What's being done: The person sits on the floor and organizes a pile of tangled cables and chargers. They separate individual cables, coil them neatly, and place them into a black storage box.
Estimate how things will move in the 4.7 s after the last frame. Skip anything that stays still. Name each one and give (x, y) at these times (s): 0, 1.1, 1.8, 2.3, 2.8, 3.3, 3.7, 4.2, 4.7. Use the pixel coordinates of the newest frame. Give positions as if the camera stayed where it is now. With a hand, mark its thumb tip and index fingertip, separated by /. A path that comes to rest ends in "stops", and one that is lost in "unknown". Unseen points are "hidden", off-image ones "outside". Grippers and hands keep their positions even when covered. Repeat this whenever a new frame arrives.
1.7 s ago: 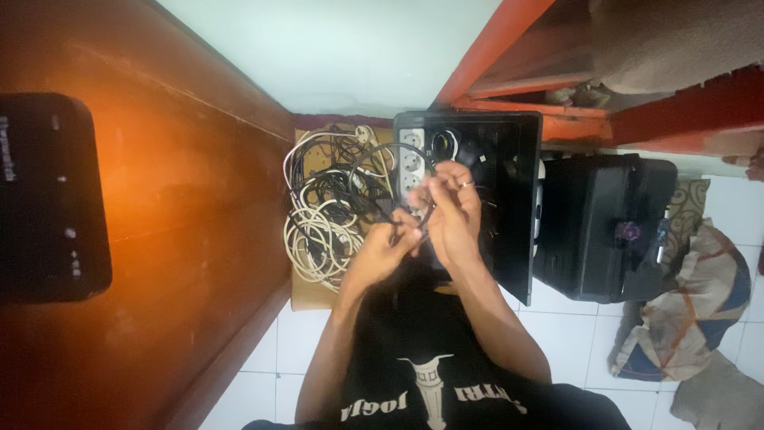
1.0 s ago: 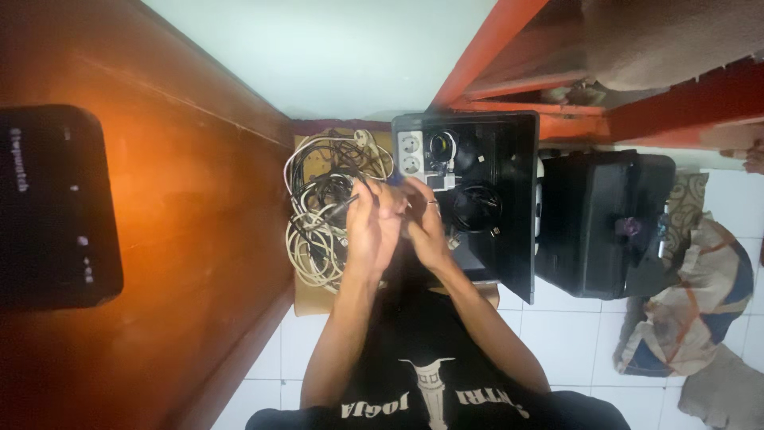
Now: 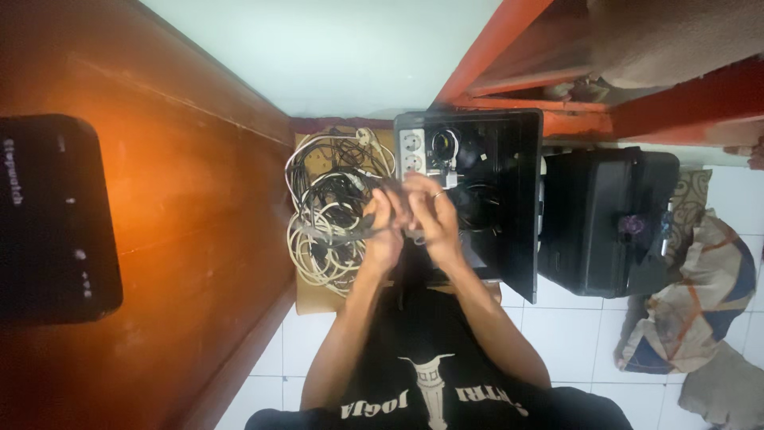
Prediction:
black VGA cable with blue connectors: (382, 215) (402, 197) (389, 186) (397, 192) (402, 206) (397, 201) (383, 188) (383, 182) (393, 197)
left hand: (373, 195)/(397, 215) (421, 227)/(423, 244) (383, 188)/(409, 203) (397, 197)/(417, 191) (393, 216)/(407, 217) (406, 212)/(404, 204) (400, 201)/(385, 198) (379, 189)/(372, 183) (394, 202)/(392, 194)
right hand: (415, 196)/(408, 185) (423, 183)/(398, 186) (425, 222)/(407, 213) (424, 202)/(412, 208) (446, 185)/(428, 189) (447, 185)/(434, 171) (397, 214)/(401, 192) (402, 203)/(403, 200) (430, 185)/(428, 182)

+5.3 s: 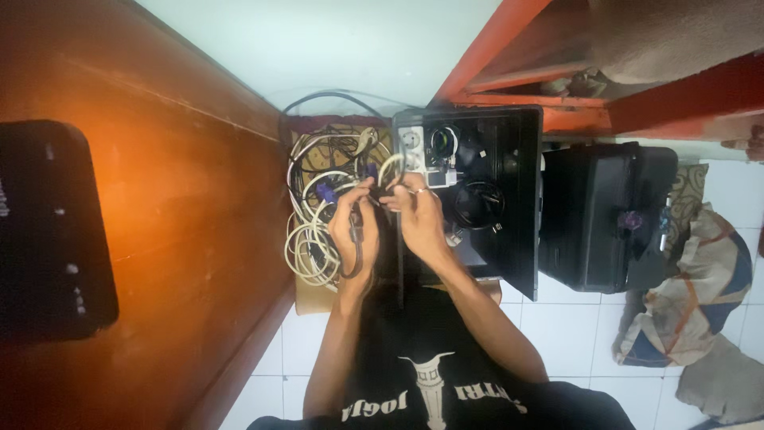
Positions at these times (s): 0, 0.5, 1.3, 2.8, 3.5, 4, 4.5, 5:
black VGA cable with blue connectors: (372, 197) (387, 203) (391, 191) (376, 186) (366, 196) (390, 207) (379, 207) (413, 195)
left hand: (364, 197)/(366, 188) (381, 196)/(386, 188) (378, 188)/(376, 177) (373, 195)/(369, 187) (354, 192)/(357, 178) (372, 223)/(389, 249) (386, 212)/(369, 190) (412, 255)/(421, 249)
right hand: (398, 186)/(394, 181) (431, 170)/(418, 167) (436, 171)/(432, 165) (414, 181)/(411, 175) (402, 201)/(390, 199) (423, 195)/(438, 171) (409, 210)/(414, 190) (390, 204)/(398, 156)

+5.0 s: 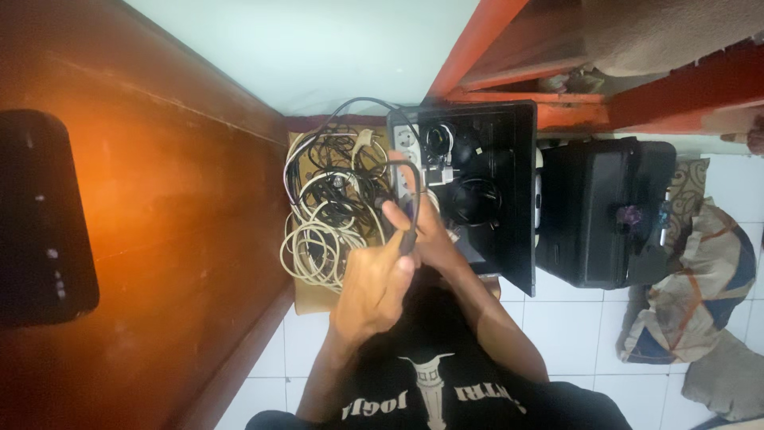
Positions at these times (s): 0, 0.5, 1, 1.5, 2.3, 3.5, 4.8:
black VGA cable with blue connectors: (408, 197) (386, 185) (385, 194) (394, 208) (389, 201) (393, 192) (395, 200)
left hand: (407, 256)/(416, 250) (386, 191)/(392, 185) (384, 199)/(383, 192) (368, 204)/(388, 215) (356, 203)/(380, 186) (381, 199)/(378, 183) (364, 209)/(377, 202)
right hand: (386, 207)/(393, 159) (389, 216)/(385, 203) (396, 209)/(395, 200) (397, 214)/(397, 193) (420, 179)/(412, 177) (414, 193)/(408, 190) (419, 188)/(412, 182)

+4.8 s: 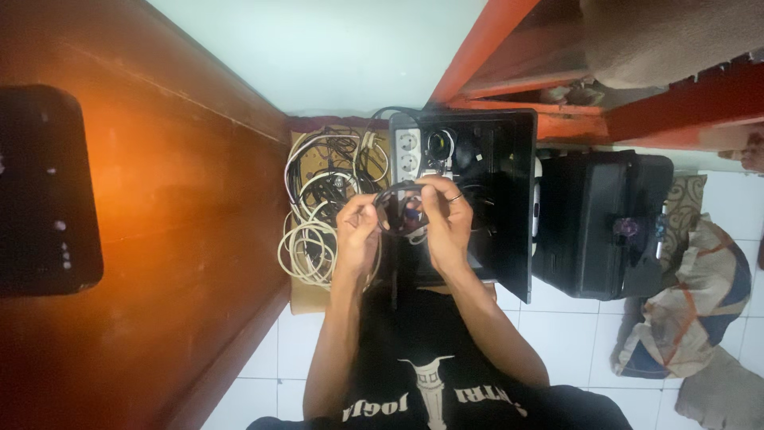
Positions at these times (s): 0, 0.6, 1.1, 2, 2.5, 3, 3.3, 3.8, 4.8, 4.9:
black VGA cable with blue connectors: (400, 201) (397, 206) (401, 216) (400, 212) (400, 211) (398, 209) (410, 208) (407, 210) (393, 217) (392, 215)
left hand: (369, 208)/(382, 202) (367, 201)/(389, 199) (378, 201)/(389, 196) (381, 197)/(385, 200) (370, 189)/(379, 199) (367, 188)/(373, 195) (387, 196)/(395, 173) (387, 197)/(385, 178) (381, 211)/(395, 187) (384, 210)/(395, 182)
right hand: (424, 189)/(417, 183) (415, 196)/(412, 189) (421, 200)/(408, 196) (418, 199)/(415, 199) (421, 204)/(419, 191) (416, 208)/(410, 198) (425, 205)/(421, 183) (411, 207)/(426, 197) (406, 226)/(401, 230) (406, 225)/(404, 220)

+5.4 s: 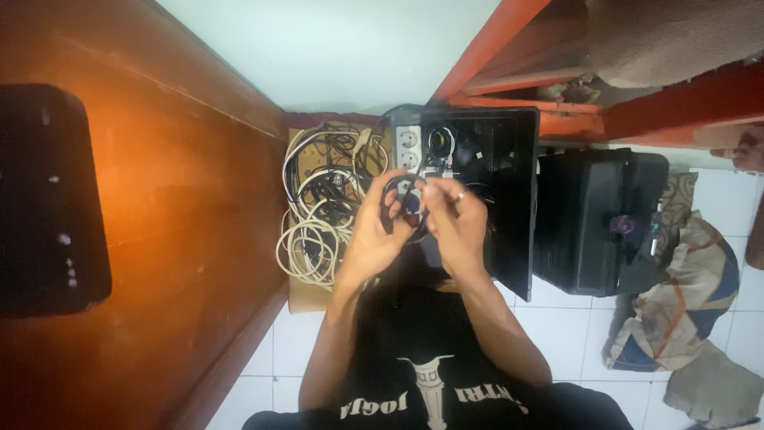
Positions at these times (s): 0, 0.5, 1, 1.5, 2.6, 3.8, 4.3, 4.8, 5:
black VGA cable with blue connectors: (405, 205) (403, 205) (388, 207) (395, 193) (385, 189) (385, 195) (372, 189) (384, 196) (382, 191)
left hand: (414, 224)/(406, 173) (404, 210)/(399, 190) (372, 200)/(383, 208) (403, 215)/(402, 206) (390, 201)/(391, 195) (383, 221)/(392, 226) (378, 214)/(383, 214) (387, 218)/(392, 225) (374, 213)/(383, 219)
right hand: (429, 189)/(421, 186) (428, 203)/(422, 193) (410, 208)/(416, 205) (422, 197)/(430, 188) (404, 205)/(399, 192) (405, 208)/(403, 199) (396, 226)/(395, 217) (414, 202)/(406, 184) (395, 226)/(390, 212)

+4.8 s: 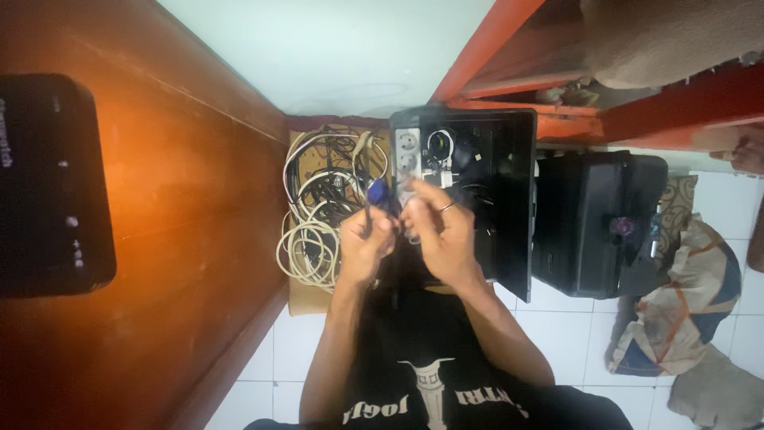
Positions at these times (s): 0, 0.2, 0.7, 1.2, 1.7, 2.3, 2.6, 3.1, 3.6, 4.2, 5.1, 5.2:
black VGA cable with blue connectors: (382, 197) (379, 193) (387, 193) (379, 193) (386, 189) (397, 173) (379, 201) (385, 218) (406, 194) (407, 195) (411, 211) (410, 205)
left hand: (385, 219)/(391, 226) (372, 215)/(381, 220) (390, 218)/(397, 216) (374, 213)/(383, 219) (374, 209)/(388, 208) (362, 211)/(377, 225) (329, 245)/(346, 268) (340, 236)/(356, 261) (399, 217)/(411, 217) (389, 213)/(398, 192) (412, 224)/(411, 216) (408, 217)/(405, 210)
right hand: (411, 203)/(403, 185) (393, 227)/(388, 213) (407, 216)/(404, 204) (393, 234)/(387, 214) (401, 226)/(395, 214) (461, 208)/(446, 186) (404, 216)/(400, 194) (384, 224)/(380, 217) (423, 195)/(417, 190) (411, 203)/(417, 192) (409, 202)/(418, 179) (420, 197)/(420, 172)

